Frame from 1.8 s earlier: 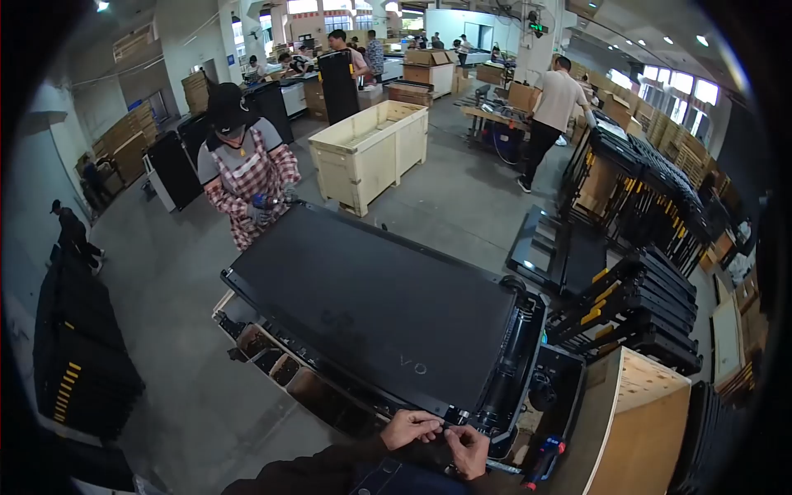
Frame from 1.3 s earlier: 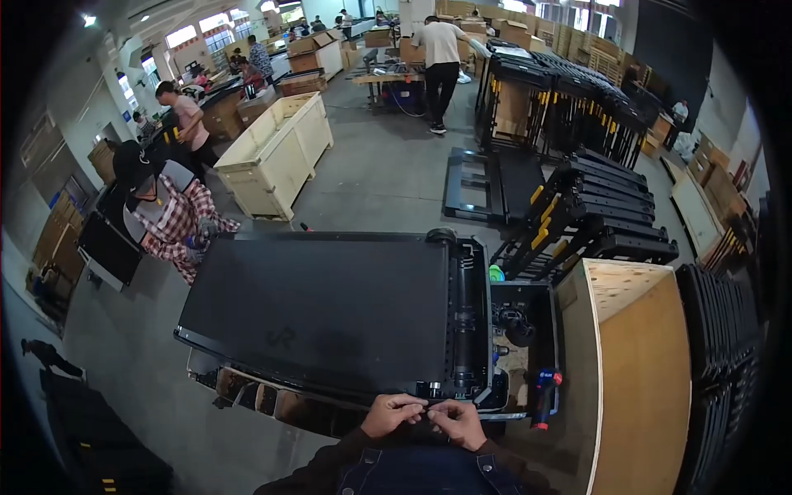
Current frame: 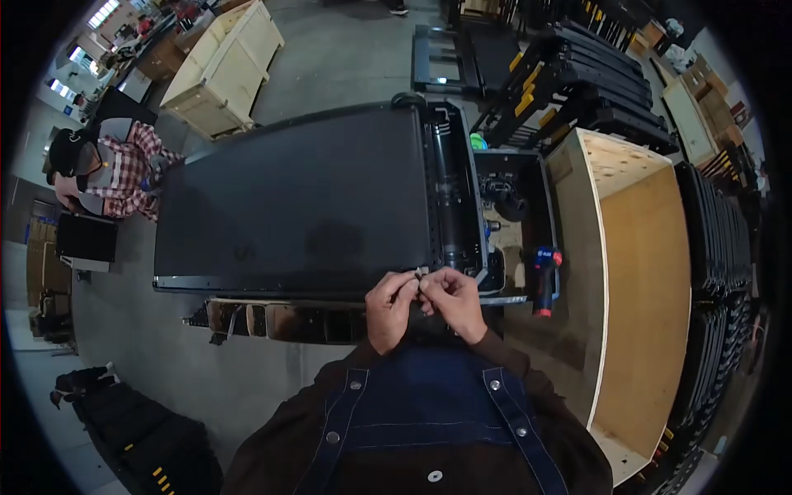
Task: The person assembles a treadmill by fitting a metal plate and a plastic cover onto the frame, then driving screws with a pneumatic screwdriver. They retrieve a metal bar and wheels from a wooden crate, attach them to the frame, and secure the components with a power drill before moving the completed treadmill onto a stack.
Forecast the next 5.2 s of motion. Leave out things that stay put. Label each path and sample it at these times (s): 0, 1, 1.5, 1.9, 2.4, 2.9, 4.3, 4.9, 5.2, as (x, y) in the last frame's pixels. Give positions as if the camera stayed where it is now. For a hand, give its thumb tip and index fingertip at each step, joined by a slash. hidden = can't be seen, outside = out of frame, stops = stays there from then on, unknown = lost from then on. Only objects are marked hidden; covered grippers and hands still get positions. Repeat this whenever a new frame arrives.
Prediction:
small metal bolt: (418, 280) (459, 312) (479, 271) (505, 269) (515, 286) (525, 283) (474, 276) (463, 272) (452, 290)
left hand: (412, 282)/(415, 275) (372, 321)/(369, 318) (421, 321)/(420, 317) (454, 268)/(458, 266) (452, 269)/(452, 264) (446, 269)/(450, 264) (466, 272)/(460, 262) (456, 269)/(452, 258) (447, 292)/(448, 277)
right hand: (425, 282)/(424, 288) (461, 313)/(461, 317) (481, 273)/(484, 272) (507, 273)/(507, 271) (518, 291)/(516, 290) (527, 286)/(525, 284) (481, 284)/(482, 282) (469, 278)/(466, 280) (456, 295)/(454, 295)

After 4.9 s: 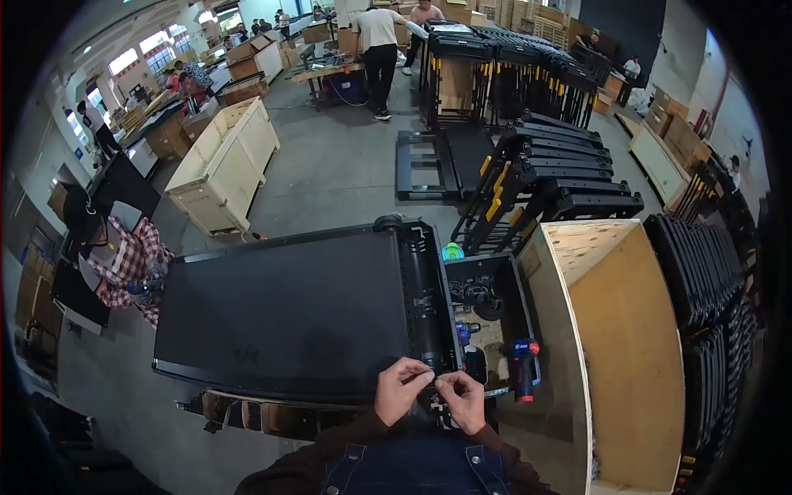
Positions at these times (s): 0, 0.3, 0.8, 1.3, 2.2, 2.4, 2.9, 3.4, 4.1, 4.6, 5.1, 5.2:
blue cordless drill with long bit: (526, 363) (526, 363) (526, 363) (526, 363) (526, 353) (525, 355) (524, 396) (512, 401) (514, 377) (511, 373) stops
small metal bolt: (434, 377) (426, 394) (423, 364) hidden hidden hidden hidden hidden hidden hidden hidden hidden
left hand: (428, 376)/(424, 367) (421, 396)/(422, 382) (398, 356)/(407, 338) (395, 373)/(407, 365) (394, 384)/(412, 380) stops
right hand: (440, 382)/(438, 384) (429, 397)/(428, 397) (427, 367)/(429, 364) (423, 376)/(422, 370) (518, 363)/(528, 360) (513, 362)/(523, 353) (510, 415)/(515, 396) (499, 419)/(500, 402) (504, 399)/(507, 383) stops

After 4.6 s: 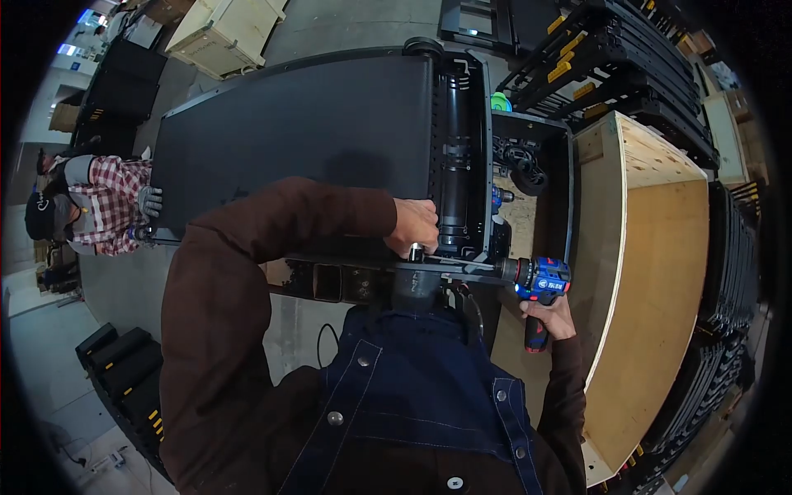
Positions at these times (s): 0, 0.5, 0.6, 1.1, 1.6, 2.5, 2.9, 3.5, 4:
blue cordless drill with long bit: (542, 281) (541, 280) (540, 280) (571, 262) (556, 250) stops
blue cordless drill with short bit: (499, 198) (499, 198) (499, 198) (499, 198) (499, 198) (559, 344) (522, 321) (498, 344) (590, 289)
left hand: (407, 254)/(419, 251) (402, 252)/(419, 254) (404, 253)/(421, 254) (402, 254)/(421, 256) (393, 309)/(396, 302) (340, 286)/(334, 275) (334, 285)/(334, 282) (396, 272)/(411, 271) (519, 227)/(523, 230)
right hand: (522, 306)/(529, 287) (524, 305)/(529, 287) (526, 304)/(531, 286) (557, 267)/(565, 265) (494, 223)/(512, 212) (561, 355)/(554, 306) (503, 325)/(515, 303) (472, 347)/(485, 310) (559, 304)/(562, 276)

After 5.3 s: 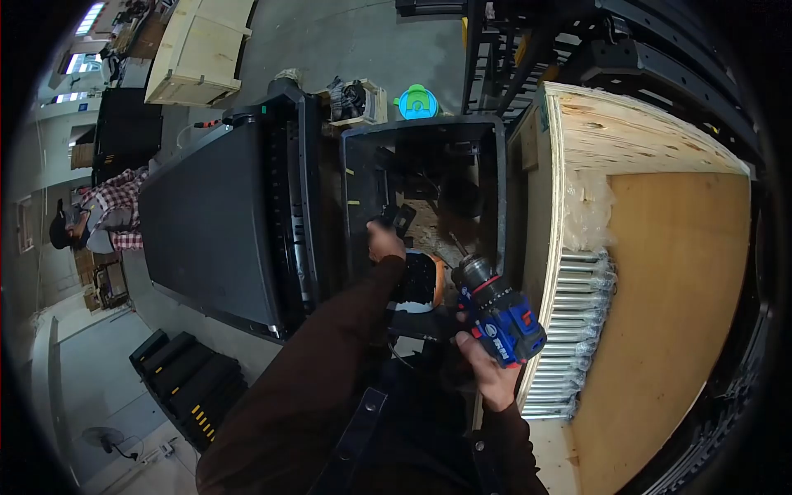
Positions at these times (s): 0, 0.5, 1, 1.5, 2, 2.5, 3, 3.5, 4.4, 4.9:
blue cordless drill with short bit: (502, 322) (507, 327) (513, 347) (503, 360) (470, 381) (429, 346) (366, 289) (361, 269) (309, 195) (263, 151)
left hand: (394, 234)/(379, 230) (413, 231)/(400, 218) (429, 245)/(434, 248) (262, 260)/(257, 242) (290, 119)/(292, 133) (316, 219)/(274, 170) (307, 209)/(274, 162) (315, 212)/(279, 165) (305, 211)/(273, 165) (305, 209)/(272, 164)
right hand: (460, 340)/(468, 315) (460, 340)/(476, 316) (468, 356)/(481, 327) (457, 364)/(469, 341) (425, 383)/(443, 359) (389, 357)/(401, 331) (343, 319)/(354, 283) (339, 299)/(348, 260) (310, 246)/(307, 212) (273, 194)/(271, 163)

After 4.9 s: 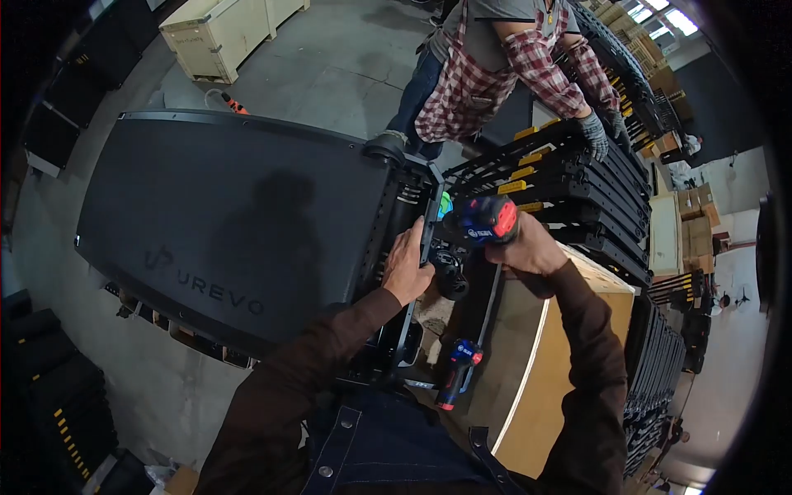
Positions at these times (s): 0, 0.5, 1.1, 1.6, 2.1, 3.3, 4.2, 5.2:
black treadmill deck: (254, 229) (254, 229) (263, 244) (219, 239) (190, 213) (213, 203) (32, 263) (48, 267)
blue cordless drill with short bit: (485, 223) (468, 203) (444, 317) hidden hidden hidden hidden hidden
left hand: (426, 262)/(420, 216) (424, 259)/(419, 213) (297, 291)/(281, 258) (267, 304)/(251, 273) (261, 334)/(255, 298) (181, 72)/(179, 88) unknown
right hand: (490, 253)/(486, 233) (487, 233)/(484, 210) (433, 334)/(441, 315) (404, 309)/(418, 293) (353, 401)/(361, 391) (295, 259)/(278, 251) (63, 282)/(64, 285) (22, 261)/(22, 265)

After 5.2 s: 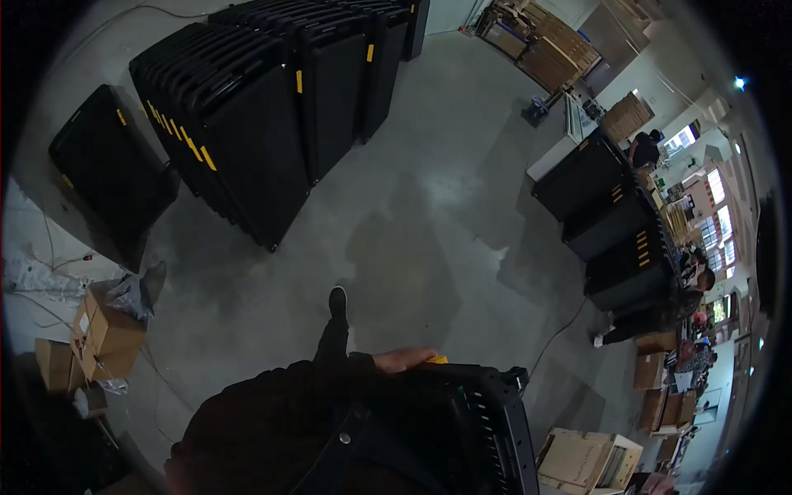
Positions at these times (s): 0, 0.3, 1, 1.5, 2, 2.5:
black treadmill deck: (464, 427) (490, 315) (474, 128) (433, 83) (423, 67) (389, 58)
left hand: (431, 359)/(434, 364) (472, 244)/(471, 258) (425, 86)/(427, 95) (388, 81)/(383, 81) (387, 75)/(389, 74) (372, 75)/(371, 78)
right hand: (519, 373)/(512, 361) (529, 268)/(522, 257) (504, 135)/(497, 128) (466, 73)/(463, 72) (428, 55)/(422, 58) (408, 45)/(406, 49)

